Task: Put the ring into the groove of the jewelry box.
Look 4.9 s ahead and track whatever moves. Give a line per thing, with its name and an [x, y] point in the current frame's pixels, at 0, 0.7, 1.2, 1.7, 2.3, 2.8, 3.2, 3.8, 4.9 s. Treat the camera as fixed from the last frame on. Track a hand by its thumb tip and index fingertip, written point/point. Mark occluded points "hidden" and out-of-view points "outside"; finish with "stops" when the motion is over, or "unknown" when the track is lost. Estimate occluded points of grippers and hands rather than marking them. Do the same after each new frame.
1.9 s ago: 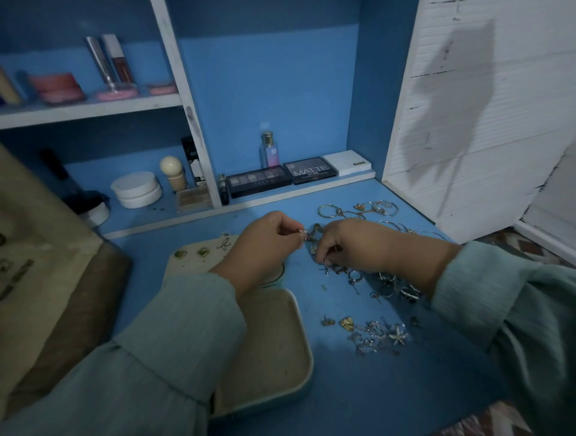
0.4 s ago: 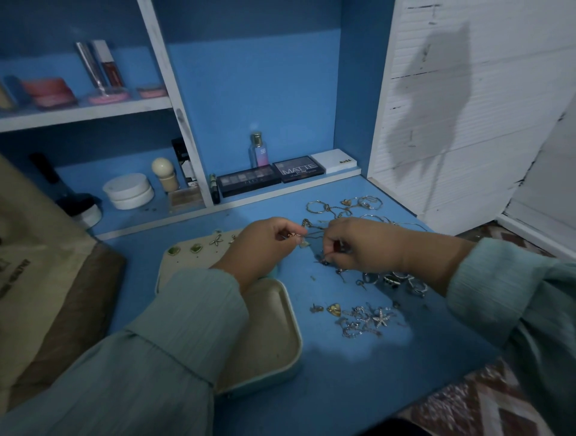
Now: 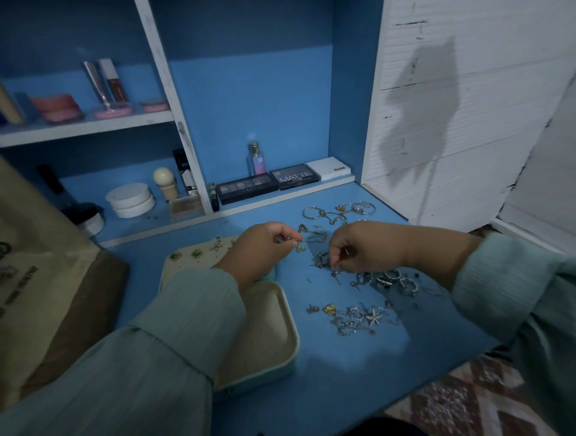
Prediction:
butterfly earring: [284, 239] [287, 274] [286, 278] [284, 278] [283, 278] [338, 314] hidden hidden hidden
silver starfish earring: [373, 316] [373, 316] [375, 314] [360, 303] stops
left hand: [298, 239]/[304, 238] [300, 276]/[309, 280] [300, 281]/[308, 284] [299, 279]/[308, 282] [300, 281]/[309, 283] [350, 312]/[360, 314] [379, 316]/[387, 319] [395, 327]/[401, 331] [392, 325]/[400, 326]
right hand: [333, 266]/[333, 268] [358, 287]/[346, 285] [376, 309]/[367, 308] [356, 295]/[346, 290] [372, 333]/[360, 327] [419, 356]/[381, 325] [476, 350]/[427, 313] [479, 317]/[467, 307] [494, 293]/[475, 287]

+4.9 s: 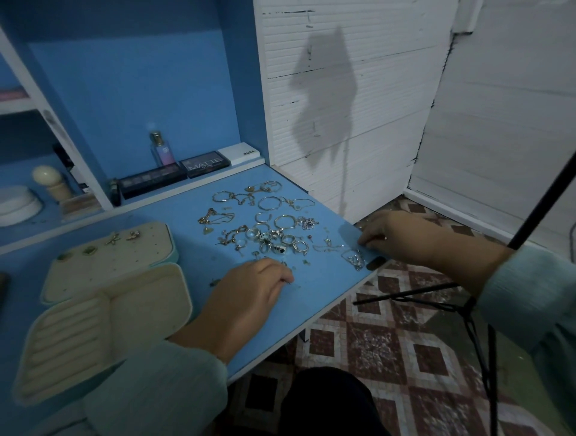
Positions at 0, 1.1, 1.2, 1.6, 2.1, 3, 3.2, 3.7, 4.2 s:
butterfly earring: hidden [218, 273] [214, 275] [216, 275] [215, 273] [198, 271] [192, 273] [190, 269] [198, 272]
left hand: [283, 281]/[292, 281] [221, 270]/[233, 268] [222, 270]/[232, 269] [223, 271]/[235, 267] [222, 269]/[230, 254] [201, 263]/[212, 258] [198, 264]/[209, 259] [194, 261]/[204, 256] [200, 262]/[209, 256]
right hand: [365, 240]/[354, 239] [295, 266]/[287, 263] [294, 264]/[287, 260] [296, 253]/[285, 249] [288, 259]/[279, 258] [249, 272]/[243, 270] [246, 274]/[241, 274] [249, 269]/[250, 269] [273, 250]/[266, 251]

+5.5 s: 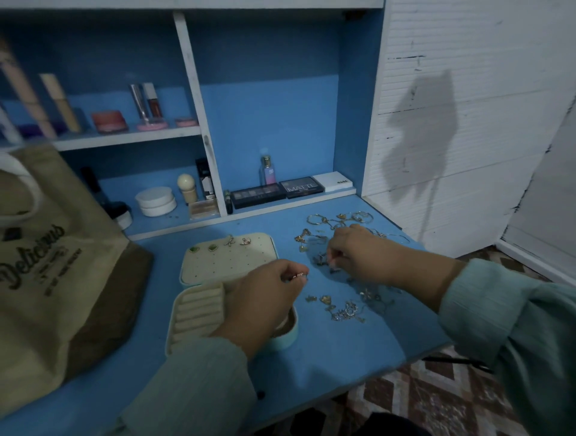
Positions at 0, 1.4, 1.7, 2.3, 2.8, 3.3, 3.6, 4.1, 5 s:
mint jewelry box with earring panel: [227, 288] [241, 282] [241, 276] [238, 278] [235, 279] [234, 278] [230, 278] [230, 277] [237, 290]
butterfly earring: [297, 276] [239, 226] [246, 224] [250, 225] [251, 225] [253, 223] [252, 222] [254, 222] hidden
left hand: [307, 272]/[312, 270] [242, 223]/[239, 216] [256, 224]/[257, 216] [260, 218]/[247, 214] [261, 218]/[249, 219] [260, 216]/[249, 217] [259, 215]/[253, 214] [255, 214]/[247, 209] [263, 237]/[253, 233]
right hand: [331, 257]/[329, 262] [261, 202]/[258, 209] [264, 197]/[263, 206] [270, 200]/[267, 208] [273, 203]/[268, 209] [272, 203]/[268, 209] [272, 203]/[267, 209] [272, 203]/[266, 210] [266, 218]/[263, 226]

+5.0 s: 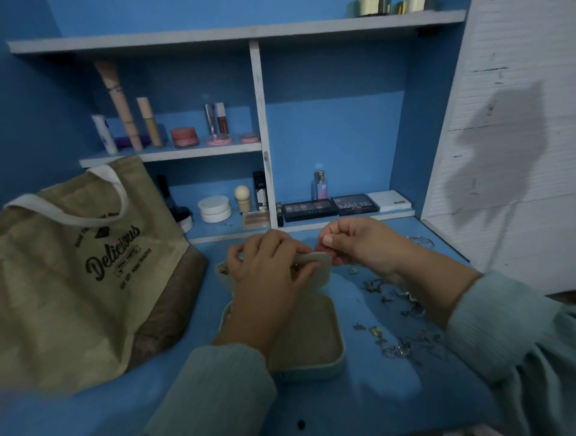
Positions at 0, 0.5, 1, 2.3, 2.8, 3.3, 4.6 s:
mint jewelry box with earring panel: [286, 310] [281, 319] [278, 320] [280, 321] [283, 316] [282, 306] [281, 305]
left hand: [315, 258]/[305, 252] [313, 288]/[296, 297] [313, 291]/[296, 302] [311, 291]/[300, 301] [318, 261]/[306, 260] [298, 227]/[305, 226] [248, 196]/[257, 231]
right hand: [320, 237]/[316, 246] [312, 281]/[311, 283] [317, 289]/[313, 292] [316, 290]/[315, 294] [322, 258]/[316, 260] [343, 252]/[339, 252] [341, 264]/[339, 261]

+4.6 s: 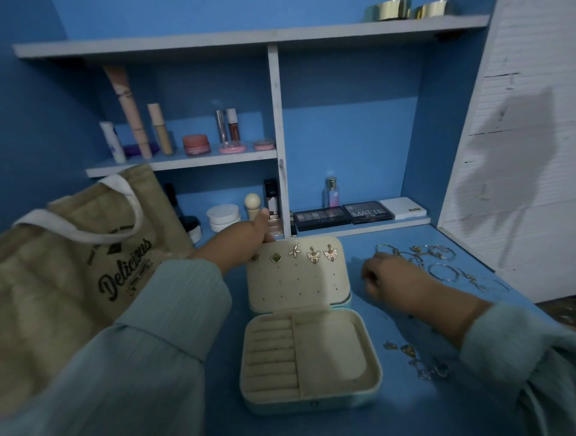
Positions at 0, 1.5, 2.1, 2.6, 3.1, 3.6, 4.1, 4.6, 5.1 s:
small silver stud earring: hidden [261, 274] [260, 276] [265, 272] [264, 275] [264, 288] stops
left hand: [266, 206]/[276, 243] [248, 267]/[261, 258] [258, 274]/[266, 257] [260, 270]/[264, 259] [259, 270]/[260, 263] [259, 285]/[261, 280] stops
right hand: [364, 277]/[360, 273] [262, 276]/[258, 278] [262, 274]/[259, 281] [267, 271]/[266, 282] [348, 310]/[353, 320] [425, 341]/[416, 339] [443, 368]/[433, 362] [393, 308]/[386, 304] [390, 311]/[388, 314]

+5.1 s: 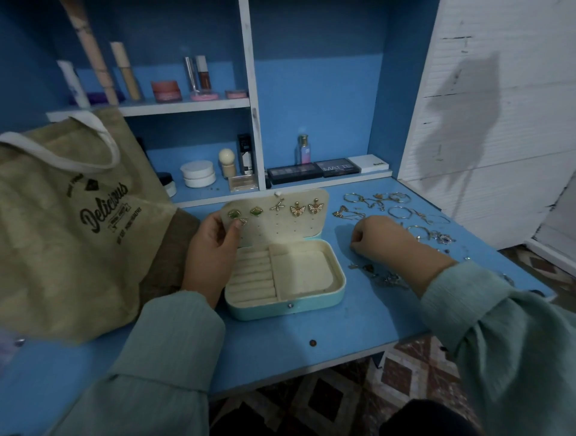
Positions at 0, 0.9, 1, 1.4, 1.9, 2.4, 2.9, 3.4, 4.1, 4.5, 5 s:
mint jewelry box with earring panel: [281, 253] [284, 261] stops
left hand: [238, 217]/[238, 211] [237, 237]/[239, 233] [237, 240]/[238, 236] [238, 247]/[235, 246] [235, 247]/[236, 246] [235, 246]/[235, 245] [236, 245]/[234, 245] [236, 246]/[236, 245] [235, 246]/[235, 245] [236, 247]/[232, 243] [235, 246]/[230, 242]
right hand: [355, 241]/[353, 245] [283, 184]/[285, 188] [264, 199]/[266, 203] [242, 230]/[238, 232] [240, 236]/[240, 240] [241, 236]/[248, 238] [237, 236]/[248, 240] [242, 236]/[244, 239] [242, 236]/[239, 242] [242, 227]/[236, 234] [239, 235]/[235, 241]

